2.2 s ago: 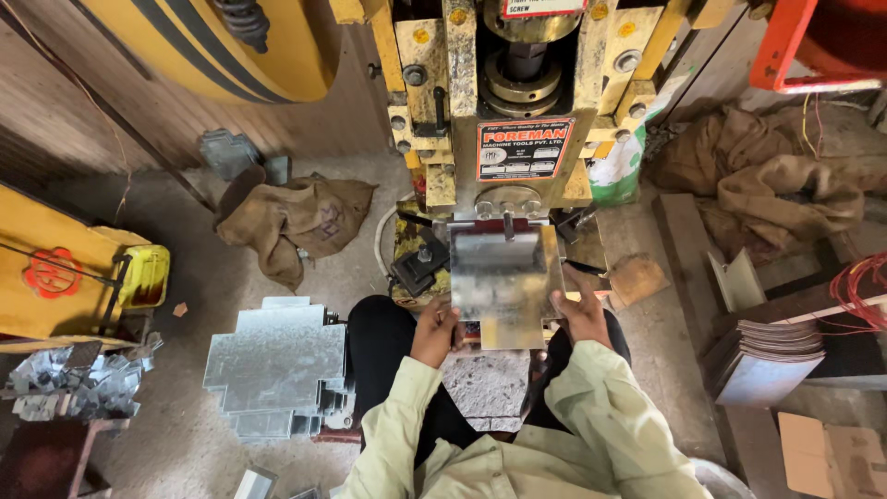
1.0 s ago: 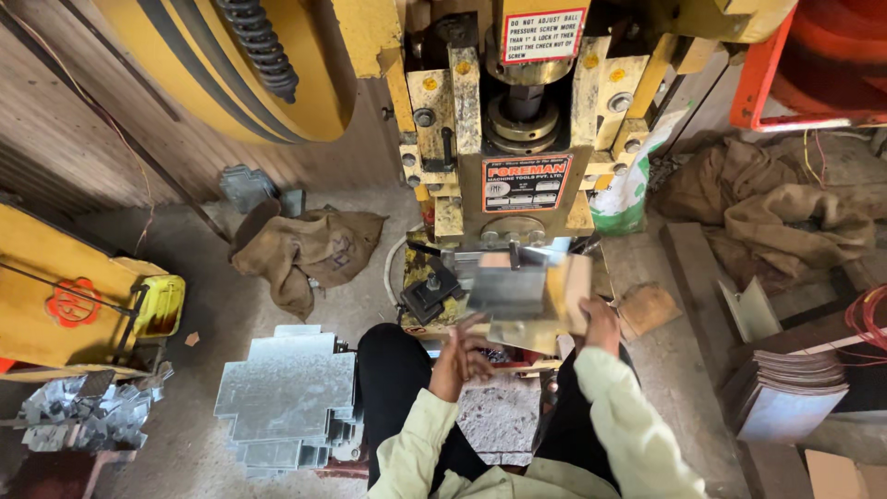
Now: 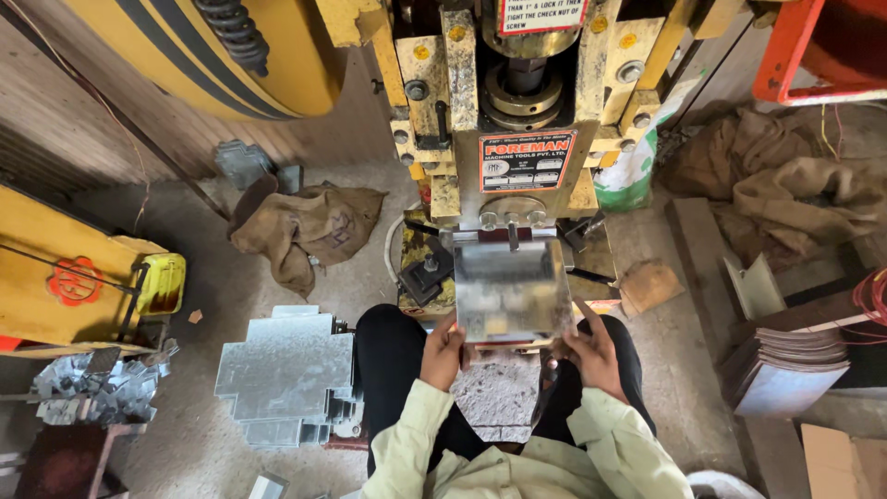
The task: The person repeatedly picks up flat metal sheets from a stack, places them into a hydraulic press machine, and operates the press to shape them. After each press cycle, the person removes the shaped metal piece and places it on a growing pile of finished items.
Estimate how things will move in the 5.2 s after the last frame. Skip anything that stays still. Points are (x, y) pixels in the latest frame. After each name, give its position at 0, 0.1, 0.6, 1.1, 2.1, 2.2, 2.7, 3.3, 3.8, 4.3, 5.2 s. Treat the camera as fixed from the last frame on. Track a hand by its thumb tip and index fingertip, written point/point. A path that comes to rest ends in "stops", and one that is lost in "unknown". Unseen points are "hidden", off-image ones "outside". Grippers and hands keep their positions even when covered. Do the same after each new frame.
notched galvanized metal sheet: (509, 291) (509, 289) (509, 289) (511, 279) (508, 285) (507, 285) (508, 267) (515, 270) (509, 261) (512, 247) (341, 428)
left hand: (463, 329)/(466, 307) (462, 325)/(465, 304) (445, 312)/(467, 319) (448, 306)/(475, 309) (478, 338)/(485, 332) (488, 351)/(497, 344) (511, 280)/(516, 301) (449, 307)/(465, 291) (468, 290)/(458, 269) (466, 278)/(443, 272) (472, 369)/(470, 353)
right hand: (567, 336)/(578, 302) (568, 328)/(574, 301) (592, 313)/(569, 303) (573, 278)/(564, 279) (525, 319)/(518, 327) (525, 320)/(520, 329) (556, 317)/(536, 329) (541, 321)/(573, 265) (542, 288)/(563, 256) (539, 278)/(574, 245) (406, 414)/(394, 386)

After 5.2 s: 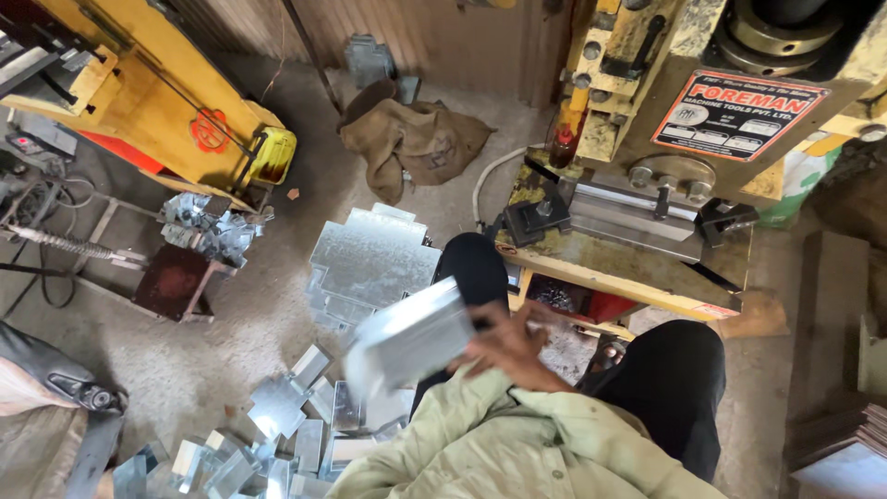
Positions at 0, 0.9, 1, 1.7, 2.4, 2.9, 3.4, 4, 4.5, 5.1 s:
notched galvanized metal sheet: (371, 263) (369, 274) (369, 279) (578, 310) (621, 274) (621, 268) (632, 265) (613, 273) (616, 270) (582, 274)
left hand: (540, 328)/(543, 313) (322, 311)/(290, 313) (326, 319)/(302, 320) (509, 290)/(511, 270) (554, 278)/(564, 269) (540, 263)/(557, 266) (556, 266)/(581, 295) (582, 336)/(589, 293) (580, 320)/(582, 304) (571, 294)/(573, 287)
right hand: (474, 346)/(467, 317) (536, 376)/(538, 365) (532, 378)/(534, 367) (629, 385)/(644, 320) (671, 299)/(686, 279) (709, 287)/(699, 280) (724, 288)/(695, 277) (602, 414)/(579, 404) (586, 394)/(564, 381) (645, 314)/(611, 303)

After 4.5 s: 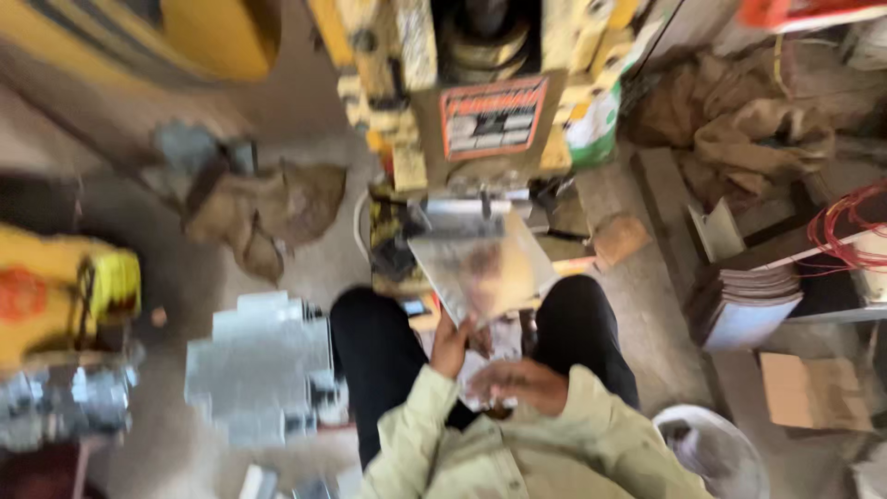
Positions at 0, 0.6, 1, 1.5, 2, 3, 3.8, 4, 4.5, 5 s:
notched galvanized metal sheet: (482, 266) (456, 278) (477, 262) (484, 256) (487, 254) (486, 242) (483, 248) (487, 239) (482, 237) (491, 237)
left hand: (472, 321)/(470, 305) (459, 298)/(460, 290) (435, 301)/(437, 294) (438, 300)/(442, 290) (424, 286)/(442, 284) (450, 281)/(445, 267) (473, 316)/(480, 314) (484, 303)/(488, 308) (488, 267)/(484, 286) (454, 287)/(437, 257)
right hand: (494, 392)/(473, 387) (524, 292)/(495, 292) (570, 292)/(532, 285) (553, 283)/(541, 276) (566, 271)/(536, 271) (502, 287)/(496, 287) (500, 285)/(493, 289) (505, 289)/(495, 286) (565, 272)/(527, 275) (526, 280)/(549, 234)

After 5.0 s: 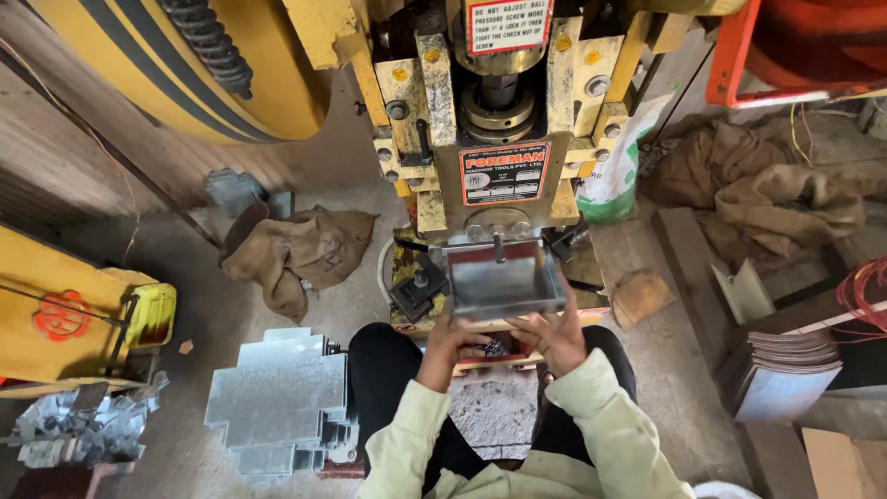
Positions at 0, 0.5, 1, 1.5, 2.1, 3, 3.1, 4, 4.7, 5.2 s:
notched galvanized metal sheet: (503, 280) (496, 271) (495, 270) (490, 273) (341, 479) hidden hidden hidden hidden hidden
notched galvanized metal sheet: (277, 392) (277, 392) (277, 392) (277, 392) (277, 392) (265, 419) (266, 417) (495, 387) (506, 320) (512, 318)
left hand: (466, 328)/(451, 299) (458, 306)/(446, 281) (455, 303)/(442, 286) (460, 328)/(433, 295) (476, 424)/(476, 398) (266, 437)/(230, 429) (236, 481)/(212, 497) (441, 394)/(434, 373) (461, 349)/(461, 331) (456, 350)/(463, 330)
right hand: (535, 321)/(558, 277) (531, 301)/(548, 262) (529, 298)/(549, 277) (531, 301)/(533, 279) (400, 454)/(393, 437) (429, 450)/(420, 460) (440, 434)/(430, 443) (550, 403)/(532, 379) (572, 336)/(567, 309) (590, 326)/(568, 318)

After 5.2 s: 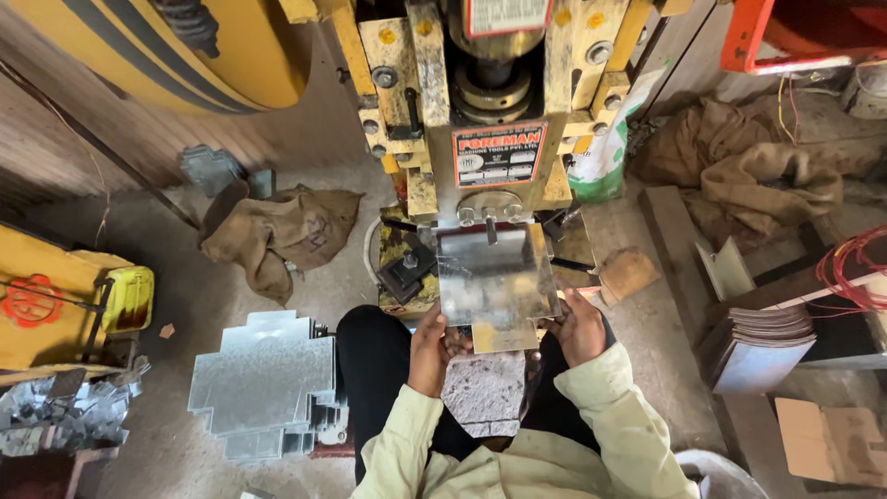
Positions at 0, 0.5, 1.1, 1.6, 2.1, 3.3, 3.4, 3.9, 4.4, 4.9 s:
notched galvanized metal sheet: (495, 284) (498, 267) (500, 295) (491, 274) (490, 275) (502, 269) (510, 269) (485, 272) (484, 265) (487, 251)
left hand: (441, 317)/(448, 298) (433, 306)/(466, 298) (469, 321)/(456, 295) (440, 320)/(450, 309) (423, 312)/(446, 319) (473, 318)/(465, 293) (480, 322)/(467, 299) (449, 310)/(442, 290) (476, 343)/(484, 345) (491, 269)/(492, 293)
right hand: (571, 291)/(550, 284) (561, 259)/(547, 255) (574, 324)/(581, 305) (556, 314)/(553, 292) (579, 291)/(548, 285) (523, 306)/(521, 297) (517, 309)/(516, 302) (500, 313)/(494, 317) (500, 303)/(503, 303) (536, 310)/(523, 320)

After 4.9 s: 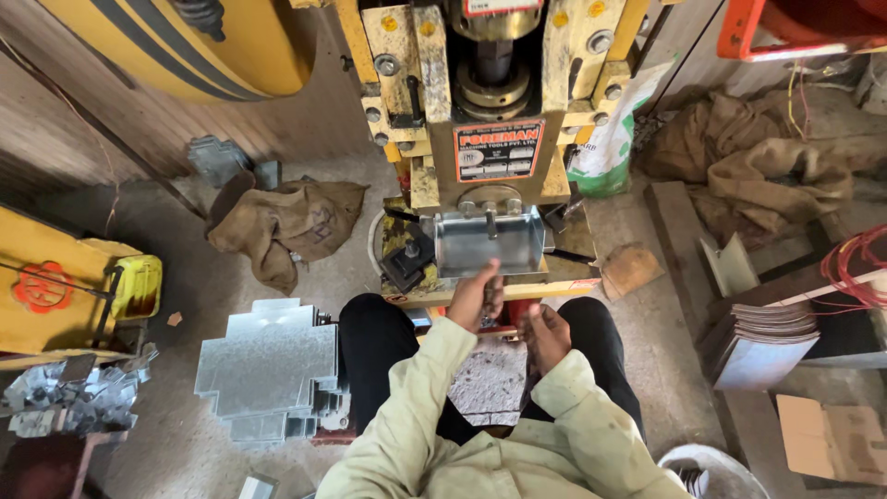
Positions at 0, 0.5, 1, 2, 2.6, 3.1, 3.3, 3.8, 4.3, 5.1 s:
notched galvanized metal sheet: (489, 244) (522, 298) (486, 239) (499, 243) (333, 414) hidden hidden hidden hidden hidden
notched galvanized metal sheet: (268, 359) (268, 359) (268, 359) (268, 359) (268, 359) (271, 359) (268, 366) (264, 382) (422, 332) (493, 287)
left hand: (493, 264)/(494, 288) (416, 281)/(454, 283) (455, 271)/(438, 245) (470, 296)/(440, 249) (472, 354)/(469, 340) (301, 308)/(281, 293) (303, 340)/(282, 322) (252, 419)/(232, 431) (371, 349)/(364, 335) (444, 303)/(448, 295)
right hand: (538, 306)/(525, 316) (579, 284)/(558, 267) (519, 270)/(537, 236) (549, 266)/(548, 251) (395, 402)/(387, 377) (432, 397)/(412, 400) (457, 397)/(439, 397) (455, 379)/(440, 383) (531, 348)/(499, 337) (549, 307)/(553, 277)

